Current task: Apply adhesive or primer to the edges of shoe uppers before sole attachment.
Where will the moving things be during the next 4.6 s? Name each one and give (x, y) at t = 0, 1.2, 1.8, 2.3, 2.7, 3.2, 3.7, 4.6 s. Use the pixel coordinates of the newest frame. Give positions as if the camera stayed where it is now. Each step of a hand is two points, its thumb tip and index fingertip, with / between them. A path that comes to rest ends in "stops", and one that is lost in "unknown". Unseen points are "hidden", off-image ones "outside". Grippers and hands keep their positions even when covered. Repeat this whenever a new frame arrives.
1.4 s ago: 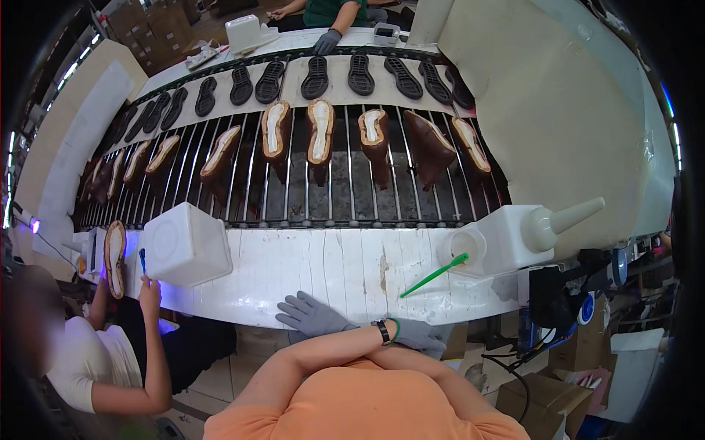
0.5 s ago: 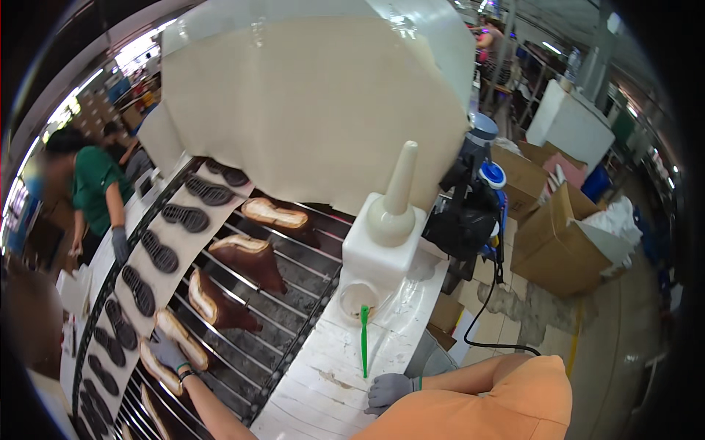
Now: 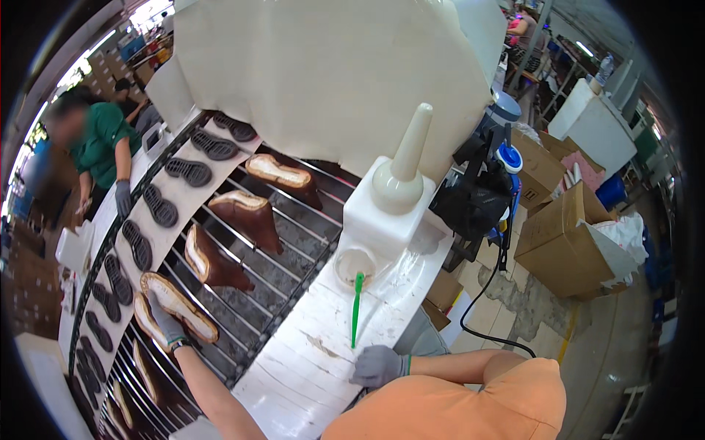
green brush: (356, 308) (376, 266) (367, 269) (364, 275) (367, 406) (343, 354) (325, 319) (360, 391)
brown leather boot upper: (182, 308) (277, 380) (310, 403) (331, 387) (348, 368) (348, 370) (349, 367) (341, 377)
left hand: (151, 299)/(150, 293) (278, 378)/(262, 371) (338, 387)/(294, 390) (349, 379)/(309, 376) (361, 368)/(319, 378) (354, 373)/(332, 386) (353, 372)/(336, 382) (346, 374)/(313, 385)
right hand: (355, 381)/(358, 377) (391, 267)/(390, 257) (384, 267)/(387, 264) (380, 275)/(365, 271) (389, 396)/(370, 389) (370, 346)/(357, 340) (350, 313)/(344, 308) (384, 381)/(365, 375)

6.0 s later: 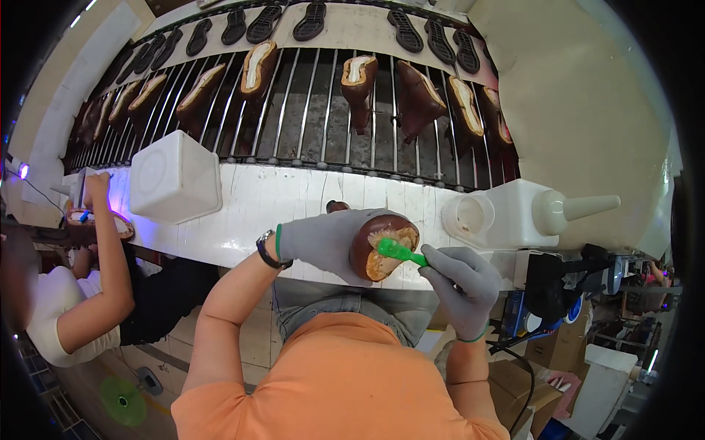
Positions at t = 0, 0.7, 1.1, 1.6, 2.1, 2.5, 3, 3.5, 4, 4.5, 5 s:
green brush: (408, 255) (487, 223) (469, 227) (470, 221) (410, 282) (415, 233) (417, 172) (420, 197) (411, 252) (414, 235) (407, 295)
brown leather boot upper: (381, 245) (346, 209) (332, 198) (341, 240) (364, 237) (370, 246) (374, 248) (372, 252) (363, 246) (364, 242) (364, 249)
left hand: (369, 289)/(408, 233) (326, 243)/(353, 184) (331, 220)/(326, 187) (315, 205)/(348, 210) (352, 201)/(359, 190) (369, 219)/(370, 198) (385, 251)/(367, 193) (376, 242)/(375, 200) (359, 220)/(364, 195) (358, 210)/(365, 193) (357, 202)/(372, 202)
right hand: (424, 268)/(427, 247) (490, 245)/(493, 230) (473, 243)/(478, 238) (471, 236)/(459, 234) (430, 293)/(426, 271) (432, 252)/(430, 232) (435, 198)/(434, 178) (443, 215)/(434, 194) (434, 256)/(424, 240) (435, 252)/(430, 232) (434, 293)/(423, 276)

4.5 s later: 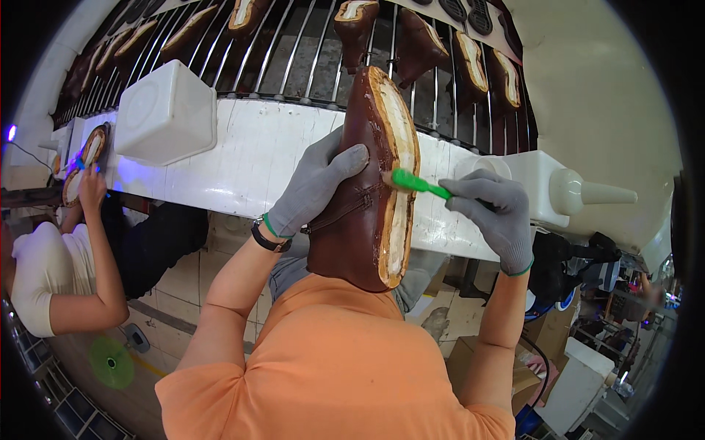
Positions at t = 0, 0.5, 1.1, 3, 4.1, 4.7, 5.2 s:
green brush: (424, 186) (411, 253) (402, 239) (483, 223) (448, 204) (440, 209) (427, 215)
brown leather boot upper: (367, 187) (367, 194) (360, 236) (317, 164) (260, 54) (274, 12) (274, 12)
brown leather boot upper: (421, 46) (421, 46) (421, 46) (421, 46) (421, 46) (421, 46) (396, 45)
left hand: (364, 148)/(372, 134) (363, 141)/(378, 145) (390, 187)/(410, 199) (307, 114)/(326, 120) (252, 105)/(246, 69) (307, 32)/(305, 23) (392, 19)/(372, 34)
right hand: (447, 208)/(443, 184) (442, 254)/(431, 234) (433, 239)/(419, 216) (475, 220)/(458, 224) (446, 219)/(430, 216) (439, 222)/(423, 222) (425, 223)/(411, 224)

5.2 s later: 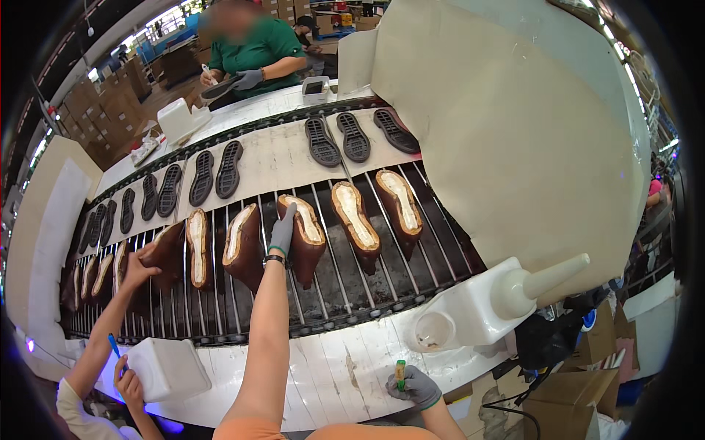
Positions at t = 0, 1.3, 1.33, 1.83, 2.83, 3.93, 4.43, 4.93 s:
green brush: (401, 375) (446, 335) (446, 334) (447, 337) (378, 398) (384, 352) (371, 439) (377, 427)
brown leather boot upper: (304, 235) (294, 388) (293, 390) (308, 408) (352, 408) (354, 411) stops
left hand: (291, 205)/(287, 222) (315, 391)/(291, 379) (315, 392)/(290, 380) (339, 409)/(318, 387) (363, 404)/(329, 403) (377, 412)/(332, 413) (365, 410)/(335, 409) (360, 408)/(339, 398)
right hand: (400, 385)/(391, 388) (454, 348)/(459, 343) (453, 348)/(459, 344) (455, 346)/(451, 347) (393, 407)/(391, 397) (400, 366)/(400, 360) outside/(382, 433) (393, 433)/(386, 422)

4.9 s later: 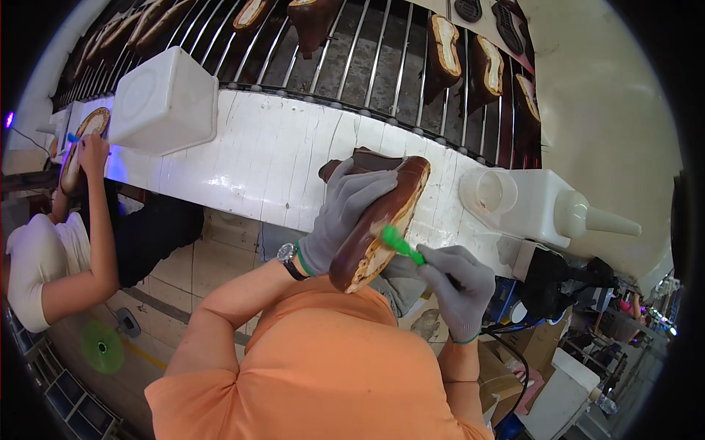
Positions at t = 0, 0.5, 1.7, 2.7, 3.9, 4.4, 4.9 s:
green brush: (408, 250) (436, 237) (474, 187) (484, 205) (446, 213) (457, 160) (464, 113)
brown leather boot upper: (378, 222) (385, 238) (412, 204) (351, 179) (401, 207) (403, 206) (398, 201)
left hand: (391, 218)/(390, 184) (394, 262)/(426, 208) (386, 251)/(419, 198) (324, 152)/(356, 156) (401, 196)/(389, 157) (414, 224)/(396, 151) (404, 234)/(396, 149)
right hand: (420, 267)/(424, 248) (450, 265)/(458, 242) (482, 215)/(491, 197) (486, 224)/(490, 216) (462, 235)/(463, 214) (471, 185)/(473, 165) (484, 144)/(483, 130)

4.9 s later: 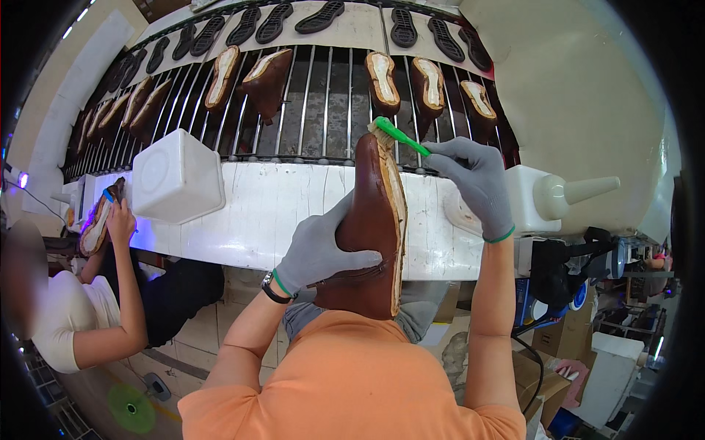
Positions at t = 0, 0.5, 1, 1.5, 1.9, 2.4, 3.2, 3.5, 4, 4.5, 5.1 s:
green brush: (407, 140) (399, 193) (391, 274) (406, 291) (421, 284) (427, 281) (426, 255) (427, 250) (423, 236) (432, 248) (444, 238)
brown leather boot upper: (368, 231) (358, 237) (349, 231) (358, 231) (368, 243) (382, 272) (372, 278) (378, 265) (371, 241) (334, 207) (322, 197)
left hand: (377, 257)/(359, 188) (355, 245)/(357, 201) (339, 228)/(345, 196) (347, 213)/(355, 194) (366, 208)/(375, 205) (390, 222)/(410, 231) (427, 305)/(434, 273) (423, 252)/(424, 234) (369, 188)/(386, 202) (340, 189)/(325, 168) (324, 246)/(302, 192)
right hand: (431, 161)/(428, 149) (431, 206)/(422, 185) (422, 265)/(413, 250) (438, 280)/(426, 264) (448, 278)/(436, 263) (448, 275)/(435, 258) (445, 256)/(434, 240) (449, 261)/(442, 237) (451, 247)/(445, 231) (441, 255)/(434, 250) (444, 252)/(428, 249)

